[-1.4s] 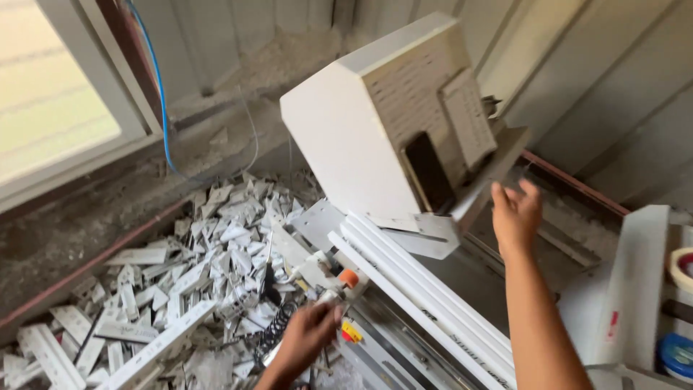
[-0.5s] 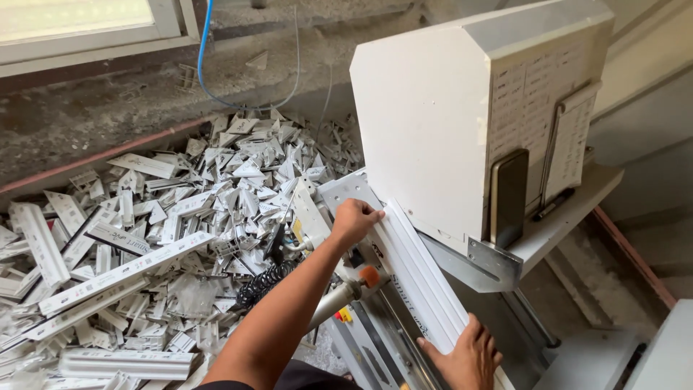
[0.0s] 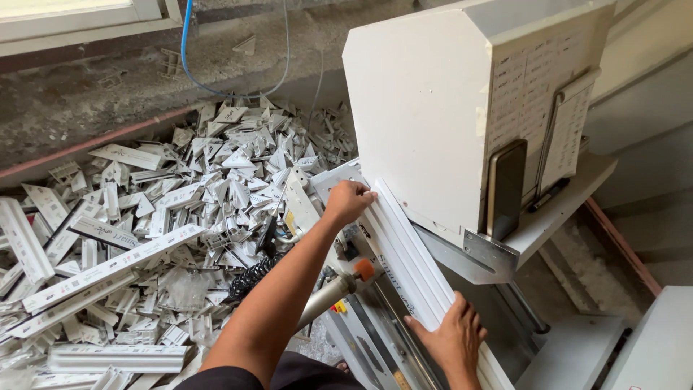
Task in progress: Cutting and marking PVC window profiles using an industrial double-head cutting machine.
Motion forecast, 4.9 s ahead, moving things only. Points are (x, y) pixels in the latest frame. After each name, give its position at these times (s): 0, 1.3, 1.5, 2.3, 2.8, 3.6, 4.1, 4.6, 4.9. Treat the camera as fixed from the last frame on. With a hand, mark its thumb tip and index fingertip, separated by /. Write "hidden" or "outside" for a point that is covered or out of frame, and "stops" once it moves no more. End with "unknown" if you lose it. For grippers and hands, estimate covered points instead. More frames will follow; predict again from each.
bundle of long white PVC profiles: (427, 290) (421, 281) (420, 278) (419, 275) (420, 273) (421, 275) (412, 269) (427, 278) (423, 275)
left hand: (375, 195)/(368, 198) (369, 199)/(370, 194) (371, 199)/(375, 191) (374, 189)/(368, 185) (374, 190)/(368, 187) (365, 200)/(360, 203) (367, 198)/(361, 202) (367, 190)/(360, 189) (362, 186)/(361, 188)
right hand: (408, 320)/(460, 294) (449, 283)/(448, 289) (449, 286)/(447, 299) (448, 282)/(453, 307) (434, 306)/(458, 279) (417, 331)/(461, 287) unknown

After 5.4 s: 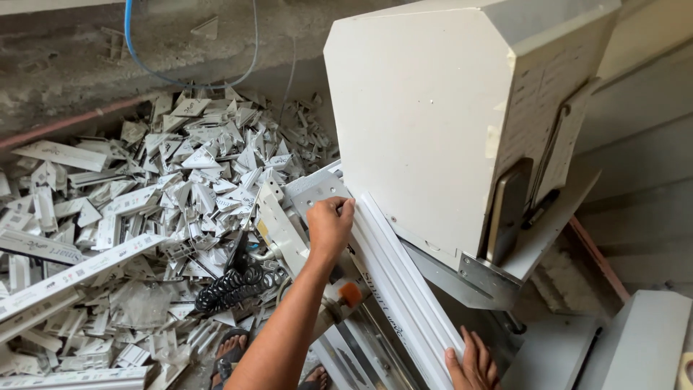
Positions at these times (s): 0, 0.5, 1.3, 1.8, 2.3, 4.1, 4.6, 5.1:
bundle of long white PVC profiles: (416, 312) (417, 308) (424, 306) (428, 311) (421, 319) (419, 289) (429, 288) (425, 306)
left hand: (352, 200)/(348, 203) (355, 200)/(354, 207) (355, 207)/(348, 211) (352, 209)/(348, 213) (357, 212)/(347, 218) (373, 214)/(356, 213) (379, 212)/(361, 220) (379, 210)/(367, 208)
right hand: (453, 349)/(463, 331) (454, 351)/(465, 336) (429, 370)/(472, 323) (428, 373)/(471, 321) (422, 383)/(471, 329) unknown

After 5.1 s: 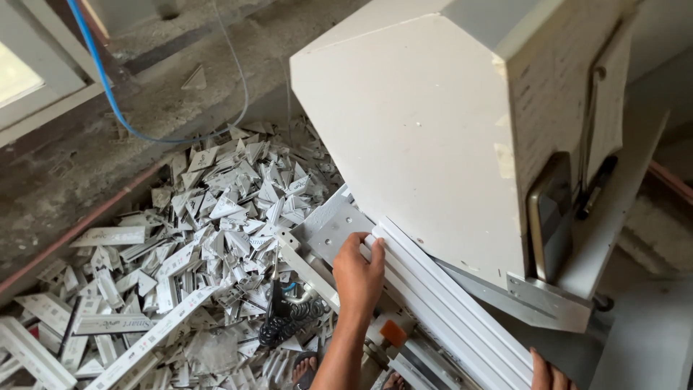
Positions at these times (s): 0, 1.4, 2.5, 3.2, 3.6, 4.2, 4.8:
bundle of long white PVC profiles: (460, 327) outside outside (468, 352) (470, 353) (471, 350) (478, 353)
left hand: (379, 240)/(368, 239) outside/(541, 363) (502, 373)/(528, 352) (474, 386)/(481, 349) (365, 240)/(359, 231) (371, 229)/(368, 228) (371, 225)/(367, 223)
right hand: (534, 359)/(538, 352) outside/(555, 382) outside outside/(529, 364) (518, 386)/(534, 365) (541, 377)/(539, 363) outside/(537, 351)

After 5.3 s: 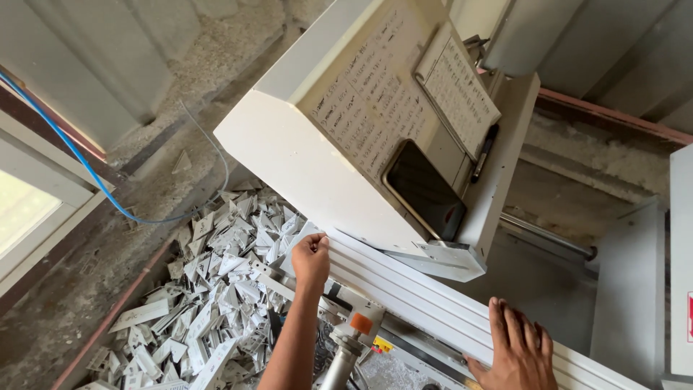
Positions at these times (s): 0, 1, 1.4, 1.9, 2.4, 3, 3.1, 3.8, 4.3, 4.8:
bundle of long white PVC profiles: (457, 321) (445, 312) (440, 308) (461, 317) (441, 306) (433, 298) (432, 298) (440, 307) (435, 326) (434, 329)
left hand: (325, 238)/(325, 237) (330, 245)/(319, 250) (333, 246)/(322, 255) (331, 245)/(322, 256) (339, 244)/(322, 245) (325, 253)/(319, 249) (325, 256)/(322, 250) (339, 257)/(337, 251) (327, 260)/(328, 264) (329, 260)/(321, 264)
right hand: (472, 360)/(495, 295) (466, 351)/(493, 294) (464, 346)/(490, 293) (467, 354)/(488, 290) (479, 356)/(495, 296) (481, 343)/(495, 286) (480, 345)/(492, 289) (484, 353)/(491, 304) (472, 368)/(492, 312) (454, 368)/(472, 312)

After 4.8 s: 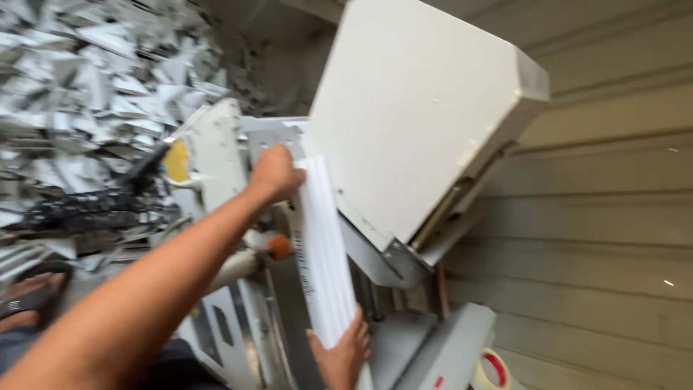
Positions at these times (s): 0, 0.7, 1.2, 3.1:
bundle of long white PVC profiles: (332, 295) (341, 304) outside outside
left hand: (302, 172)/(287, 168) (355, 264)/(358, 241) (352, 344)/(404, 333) outside
right hand: (310, 332)/(362, 303) (322, 336)/(372, 303) (342, 355)/(392, 326) outside

